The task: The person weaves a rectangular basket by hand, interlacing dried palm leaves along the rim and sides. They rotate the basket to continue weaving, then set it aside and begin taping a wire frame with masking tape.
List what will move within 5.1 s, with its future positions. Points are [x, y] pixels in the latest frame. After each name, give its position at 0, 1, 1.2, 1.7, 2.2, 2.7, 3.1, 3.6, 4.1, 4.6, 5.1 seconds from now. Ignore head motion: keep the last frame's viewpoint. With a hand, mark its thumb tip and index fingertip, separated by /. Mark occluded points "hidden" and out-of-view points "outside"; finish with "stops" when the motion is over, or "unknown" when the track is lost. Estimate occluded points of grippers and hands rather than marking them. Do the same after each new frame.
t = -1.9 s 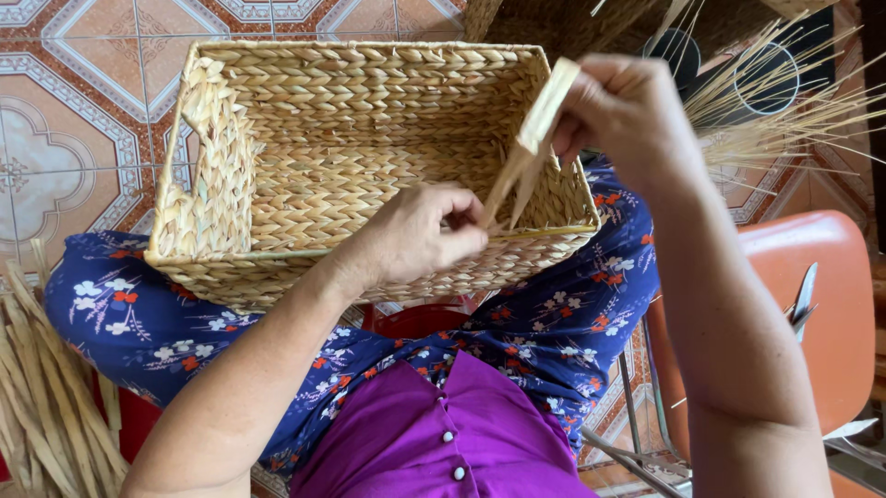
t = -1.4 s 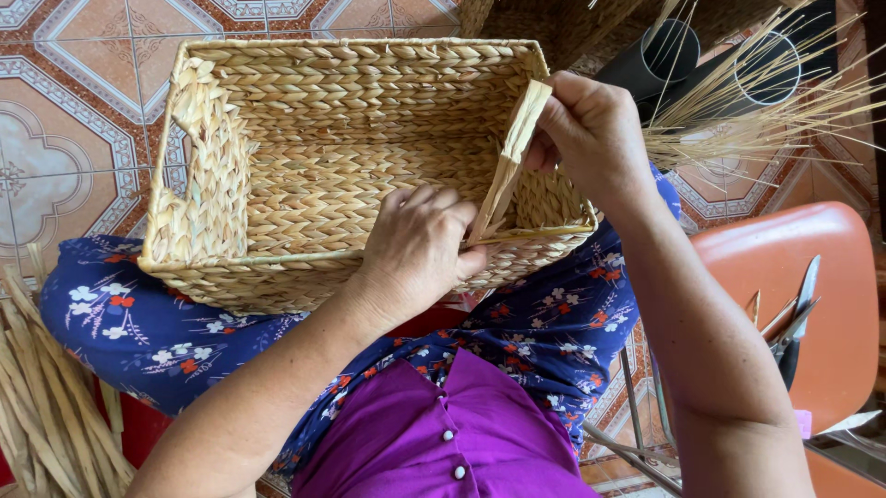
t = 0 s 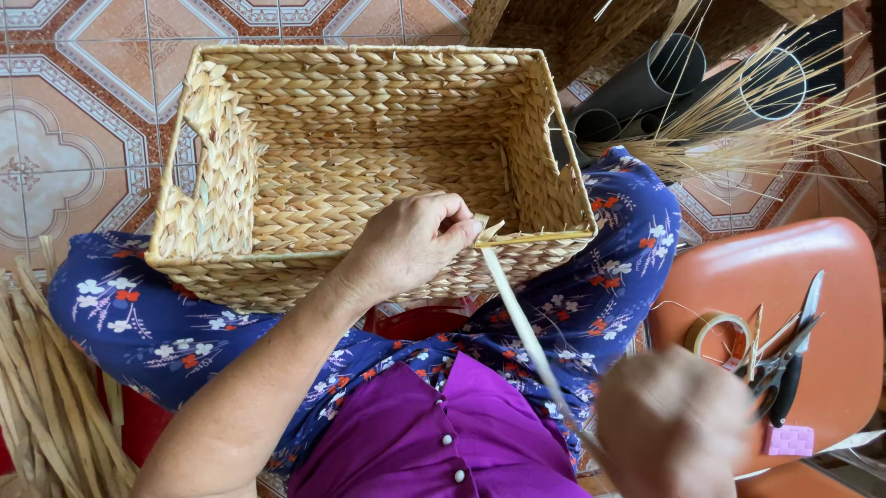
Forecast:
dried palm leaf strip: [537, 353] [508, 387] [505, 389] [516, 62] [535, 95] [519, 130] [511, 136] [517, 128] [510, 131] [516, 129] [520, 126]
left hand: [482, 224]/[465, 235] [460, 255]/[473, 236] [466, 257]/[480, 231] [481, 251]/[466, 235] [486, 253]/[469, 242] [482, 251]/[461, 222] [486, 255]/[470, 239] [483, 251]/[475, 237] [494, 234]/[474, 233] [491, 251]/[472, 237] [498, 237]/[483, 234]
right hand: [566, 377]/[565, 373] [487, 387]/[486, 362] [481, 378]/[480, 352] outside [544, 68]/[530, 95] [507, 105]/[496, 136] [506, 105]/[497, 135] [509, 102]/[499, 132] [518, 102]/[511, 135] [526, 100]/[518, 128] [530, 104]/[521, 127]

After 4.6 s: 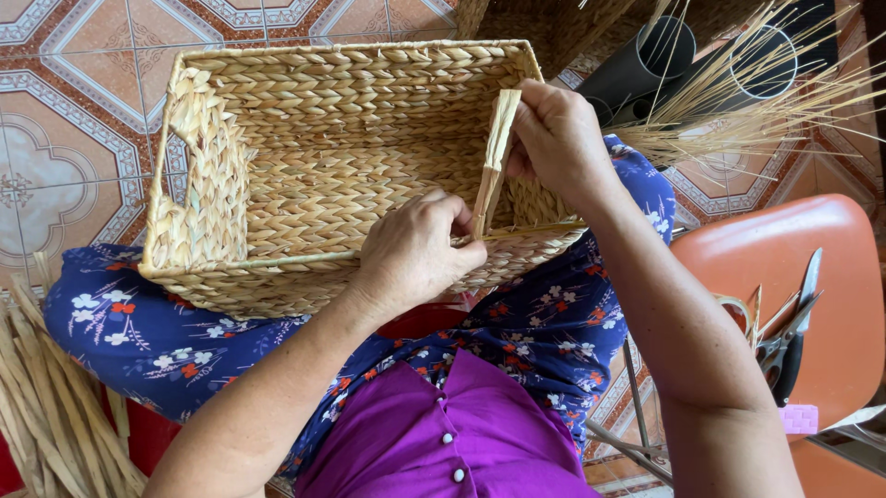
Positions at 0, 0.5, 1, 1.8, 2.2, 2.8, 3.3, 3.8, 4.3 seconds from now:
dried palm leaf strip: [501, 125] [505, 121] [505, 131] [483, 162] [478, 186] [499, 366] [559, 375] [468, 74] [553, 107]
left hand: [482, 248]/[462, 235] [488, 234]/[474, 232] [478, 248]/[463, 233] [475, 249]/[465, 224] [475, 225]/[459, 229] [472, 222]/[452, 228] [461, 248]/[470, 237] [476, 231]/[466, 231] [480, 229]/[472, 231]
right hand: [509, 95]/[503, 123] [514, 98]/[506, 122] [515, 101]/[504, 132] [479, 141]/[472, 169] [493, 261]/[485, 243] [489, 304]/[472, 286] [536, 366]/[525, 342] [464, 61]/outside [556, 91]/[541, 98]

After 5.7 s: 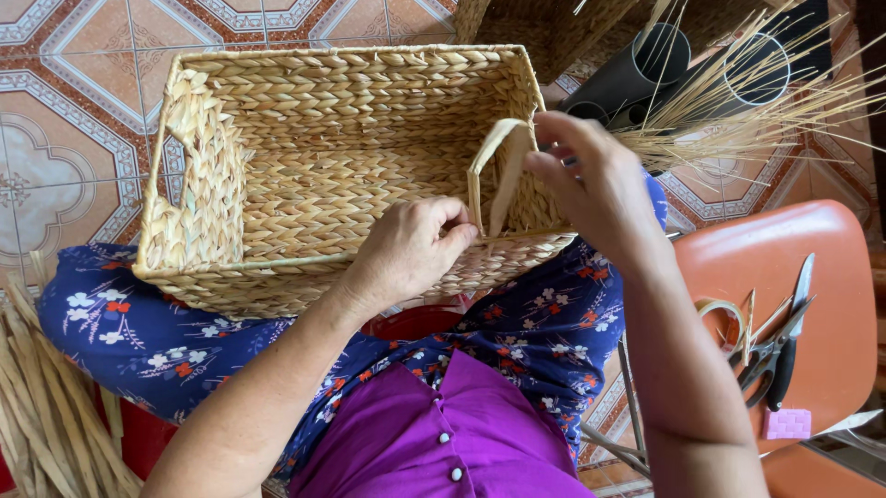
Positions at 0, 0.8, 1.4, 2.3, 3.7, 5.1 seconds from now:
dried palm leaf strip: [501, 131] [536, 337] [618, 365] [508, 97] [507, 152] [490, 316]
left hand: [470, 231]/[464, 236] [475, 223]/[463, 232] [475, 248]/[465, 244] [470, 252]/[466, 240] [479, 251]/[461, 228] [479, 228]/[457, 233]
right hand: [527, 167]/[528, 147] [586, 403]/[593, 403] [554, 328]/[546, 320] [494, 119]/[485, 105] [490, 139]/[486, 145] [517, 285]/[496, 273]

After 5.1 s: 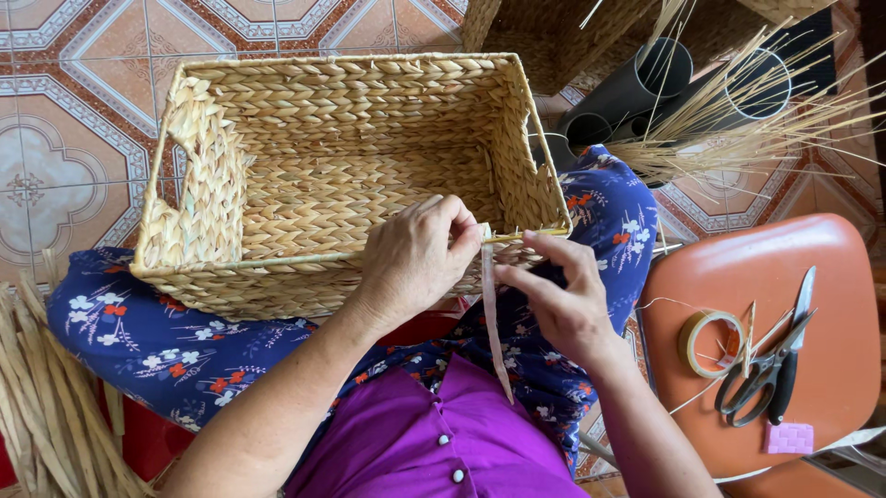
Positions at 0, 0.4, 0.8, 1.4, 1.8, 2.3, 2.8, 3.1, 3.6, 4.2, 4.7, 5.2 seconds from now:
dried palm leaf strip: [491, 315] [579, 324] [609, 370] [514, 104] [531, 143] [510, 171] [496, 196] [554, 306] [602, 307] [585, 326] [523, 115] [521, 165]
left hand: [482, 228]/[461, 232] [478, 230]/[462, 227] [472, 240]/[482, 229] [484, 221]/[474, 227] [499, 247]/[481, 232] [495, 249]/[479, 232] [481, 225]/[475, 229] [478, 226]/[467, 235] [487, 224]/[473, 229] [491, 240]/[494, 233] [503, 244]/[482, 235] [503, 252]/[485, 223]
right hand: [519, 286]/[499, 274] [531, 289]/[519, 280] [550, 311]/[545, 304] [518, 95]/[504, 77] [534, 125]/[523, 124] [506, 165]/[496, 168] [514, 263]/[506, 249] [590, 326]/[586, 321] [561, 283]/[553, 276] [538, 292]/[545, 277] [522, 108]/[503, 92] [525, 143]/[515, 141]

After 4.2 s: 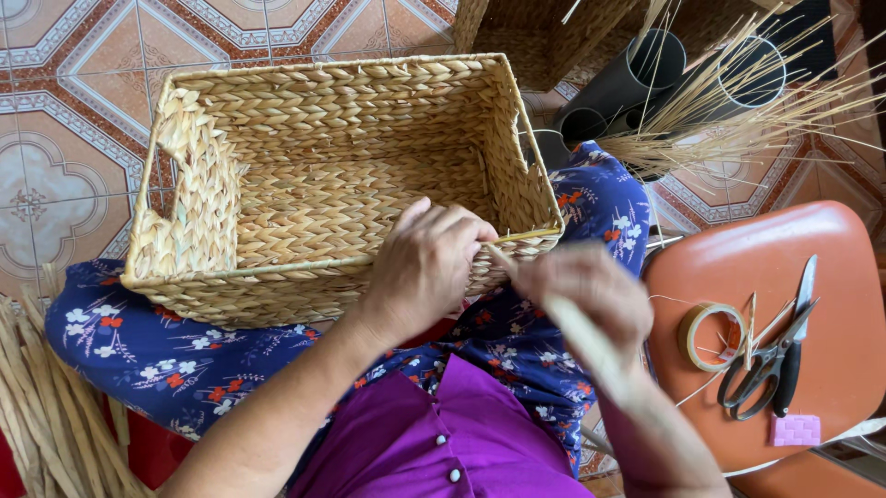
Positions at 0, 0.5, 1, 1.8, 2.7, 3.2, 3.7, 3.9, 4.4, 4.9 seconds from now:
dried palm leaf strip: [574, 325] [506, 119] [509, 167] [498, 200] [594, 326] [512, 125] [532, 177] [527, 181] [507, 212] [566, 290]
left hand: [481, 242]/[484, 235] [493, 246]/[473, 238] [494, 254]/[475, 226] [497, 228]/[477, 228] [511, 266]/[497, 243] [502, 227]/[488, 227] [514, 258]/[493, 238] [512, 259]/[491, 226] [493, 233]/[483, 235] [493, 226]/[481, 237]
right hand: [528, 293]/[534, 278] [505, 112]/[485, 97] [511, 146]/[501, 144] [514, 274]/[523, 267] [554, 293]/[549, 281] [518, 143]/[498, 130] [534, 160]/[524, 147] [527, 162]/[516, 157] [553, 209]/[540, 172] [594, 313]/[588, 303]

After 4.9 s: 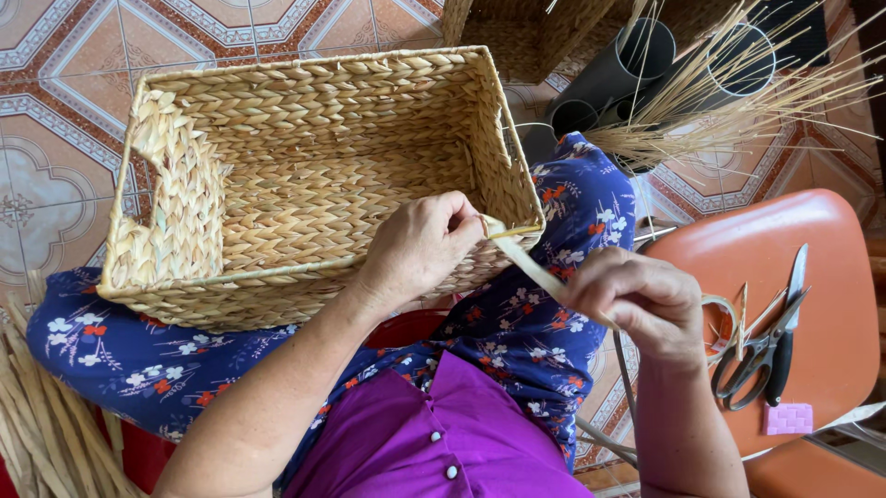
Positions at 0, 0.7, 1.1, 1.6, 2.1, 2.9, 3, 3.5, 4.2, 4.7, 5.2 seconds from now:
dried palm leaf strip: [551, 284] [569, 325] [538, 166] [518, 161] [512, 175] [551, 274] [549, 280] [591, 282] [533, 167] [534, 197] [532, 204]
left hand: [479, 221]/[468, 232] [493, 242]/[488, 238] [494, 240]/[487, 237] [500, 243]/[484, 231] [500, 248]/[478, 219] [504, 225]/[479, 230] [505, 225]/[480, 234] [507, 257]/[506, 234] [513, 229]/[502, 228] [530, 251]/[504, 228] [525, 250]/[502, 226]
right hand: [579, 306]/[574, 296] [541, 311]/[535, 295] [522, 183]/[528, 144] [520, 152]/[513, 132] [516, 165]/[500, 153] [566, 293]/[574, 291] [560, 294]/[562, 272] [584, 283]/[573, 272] [546, 154]/[542, 134] [540, 182]/[528, 170] [533, 196]/[518, 185]

